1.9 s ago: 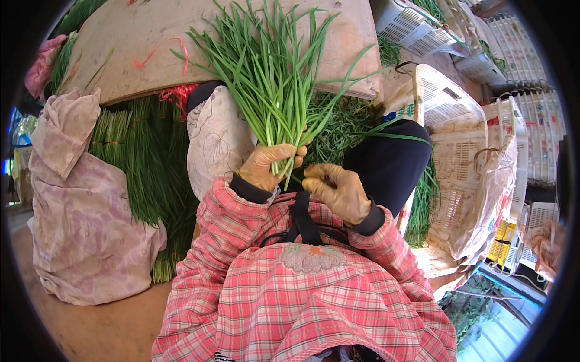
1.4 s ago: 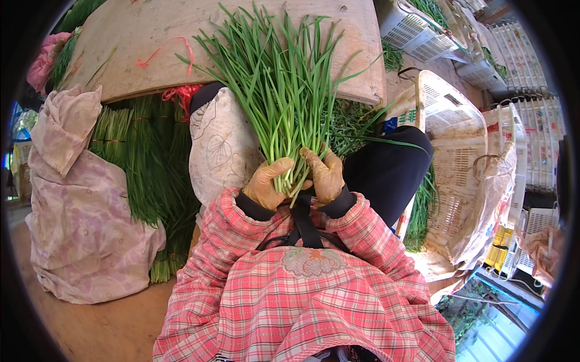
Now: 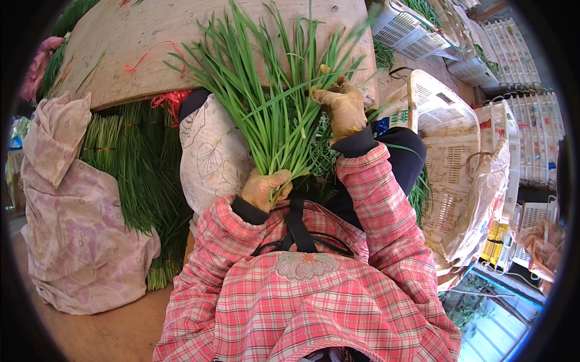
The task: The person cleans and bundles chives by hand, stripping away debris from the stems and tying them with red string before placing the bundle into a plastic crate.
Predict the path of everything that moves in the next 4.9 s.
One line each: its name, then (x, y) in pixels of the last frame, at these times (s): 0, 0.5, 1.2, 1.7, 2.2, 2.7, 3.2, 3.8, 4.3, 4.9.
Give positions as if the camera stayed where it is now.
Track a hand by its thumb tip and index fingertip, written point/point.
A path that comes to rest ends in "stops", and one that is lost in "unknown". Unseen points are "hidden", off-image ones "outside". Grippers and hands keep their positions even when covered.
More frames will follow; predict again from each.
bunch of green chives: (274, 104) (274, 107) (277, 105) (275, 102) (279, 106) (289, 108) (326, 84) (282, 1) (298, 83) (285, 98)
left hand: (287, 173)/(291, 171) (289, 173)/(295, 173) (285, 168)/(299, 168) (293, 177)/(296, 171) (290, 178)/(301, 165) (303, 198)/(312, 184) (331, 199)/(327, 140) (314, 54)/(313, 37) (290, 125)/(303, 124) (289, 155)/(303, 138)
right hand: (310, 91)/(318, 72) (307, 113)/(327, 79) (287, 197)/(285, 182) (287, 147)/(287, 129) (416, 155)/(421, 149) (320, 171)/(289, 157) (319, 130)/(319, 109) (299, 11)/(297, 15) (306, 116)/(307, 102) (314, 128)/(310, 117)

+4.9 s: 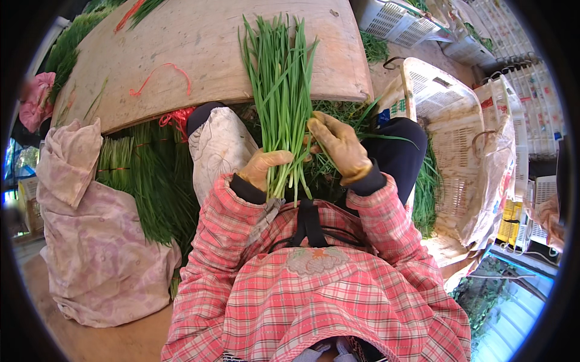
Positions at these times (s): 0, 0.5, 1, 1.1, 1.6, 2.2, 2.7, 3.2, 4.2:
bunch of green chives: (282, 104) (280, 104) (288, 112) (287, 113) (281, 108) (275, 132) (255, 140) (239, 141) (308, 127)
left hand: (291, 156)/(304, 139) (282, 157)/(301, 146) (290, 157)/(305, 154) (291, 157)/(308, 151) (291, 157)/(305, 147) (285, 216)/(291, 187) (265, 219)/(268, 184) (250, 207)/(253, 184) (270, 202)/(265, 164)
right hand: (311, 129)/(308, 119) (330, 147)/(323, 140) (318, 177)/(316, 169) (307, 194)/(307, 183) (311, 188)/(321, 164) (313, 101)/(303, 89) (298, 114)/(304, 123) (390, 109)/(386, 113) (286, 170)/(284, 155)

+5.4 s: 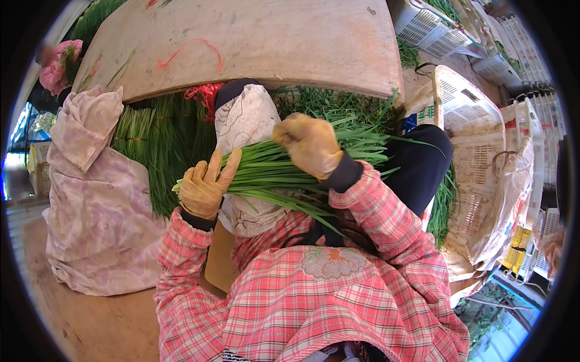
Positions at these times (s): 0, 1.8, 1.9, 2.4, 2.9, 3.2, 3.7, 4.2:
bunch of green chives: (276, 167) (280, 165) (281, 165) (294, 175) (287, 172) (282, 172) (296, 170) (236, 110)
left hand: (211, 169)/(236, 150) (190, 181)/(199, 158) (190, 181)/(200, 158) (204, 173)/(226, 156) (197, 177)/(217, 152) (194, 178)/(218, 153) (218, 180)/(242, 151) (240, 191)/(249, 166)
right hand: (284, 136)/(282, 133) (393, 138)/(396, 123) (368, 138)/(373, 110) (424, 115)/(414, 112) (337, 169)/(335, 161) (300, 170)/(299, 159) (372, 140)/(368, 127) (409, 199)/(411, 202)

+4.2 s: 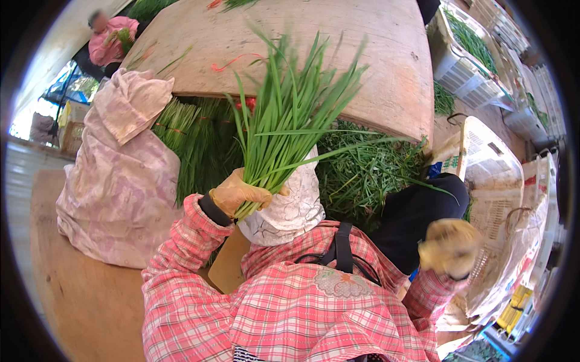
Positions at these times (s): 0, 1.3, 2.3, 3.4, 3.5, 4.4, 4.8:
bunch of green chives: (285, 127) (411, 132) (370, 139) (365, 150) (365, 162) (309, 181) (260, 48)
left hand: (272, 199)/(284, 179) (385, 221)/(393, 206) (359, 209)/(370, 190) (299, 198)/(317, 173) (267, 175)/(291, 148) (231, 171)/(250, 154) (200, 84)/(202, 57)
right hand: (419, 238)/(420, 242) (459, 217)/(464, 202) (430, 230)/(435, 213) (390, 136)/(386, 127) (416, 126)/(408, 117) (390, 192)/(387, 184) (381, 121)/(381, 111)

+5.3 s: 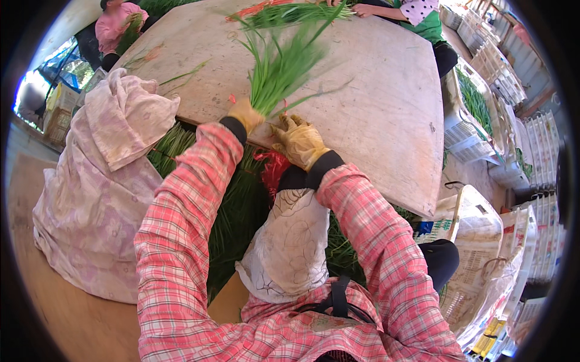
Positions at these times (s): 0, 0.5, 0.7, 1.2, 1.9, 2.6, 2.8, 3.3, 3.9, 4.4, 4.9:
bunch of green chives: (279, 72) (294, 95) (289, 98) (290, 97) (290, 97) (294, 119) (294, 119) (295, 112) (299, 117) stops
piece of red string: (285, 105) (297, 123) (298, 124) (305, 126) (305, 129) (315, 152) (316, 147) (292, 158) (331, 173) stops
left hand: (265, 110)/(262, 106) (276, 125)/(269, 108) (257, 119)/(253, 106) (249, 98)/(255, 95) (255, 104)/(266, 90) (257, 130)/(266, 119) (260, 127)/(268, 114) (296, 137)/(305, 121) (295, 141)/(311, 128) (298, 139)/(309, 126) (296, 135)/(302, 116)
right hand: (278, 142)/(281, 128) (305, 135)/(308, 132) (309, 138)/(312, 138) (323, 142)/(323, 142) (325, 146)/(324, 144) (355, 158)/(355, 157) (355, 149)/(357, 148) (302, 159)/(305, 146) (359, 150)/(360, 149) (299, 155)/(302, 153) (370, 217)/(373, 210)

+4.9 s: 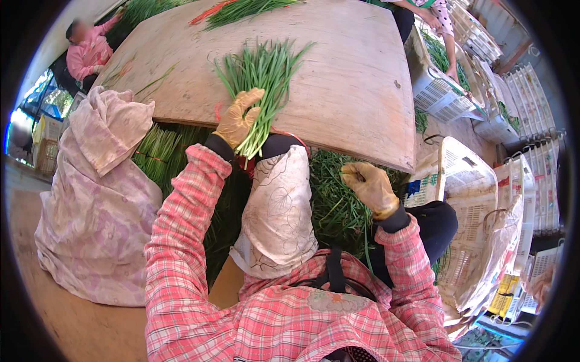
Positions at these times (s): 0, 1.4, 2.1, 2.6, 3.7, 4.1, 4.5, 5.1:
bunch of green chives: (260, 91) (263, 94) (260, 96) (271, 95) (271, 95) (264, 93) (266, 88) (272, 83)
single chive stalk: hidden hidden (284, 148) (297, 160) (347, 130) hidden hidden hidden
left hand: (261, 113)/(264, 95) (248, 119)/(264, 98) (244, 115)/(258, 92) (301, 162)/(310, 170) (354, 129)/(363, 121) (247, 120)/(242, 99) (234, 124)/(242, 118) (312, 205)/(322, 195)
right hand: (346, 177)/(348, 171) (257, 137)/(265, 131) (291, 169)/(292, 166) (305, 197)/(307, 197) (339, 247)/(346, 244) (381, 238)/(381, 234) (432, 248)/(431, 248) (408, 215)/(411, 209)

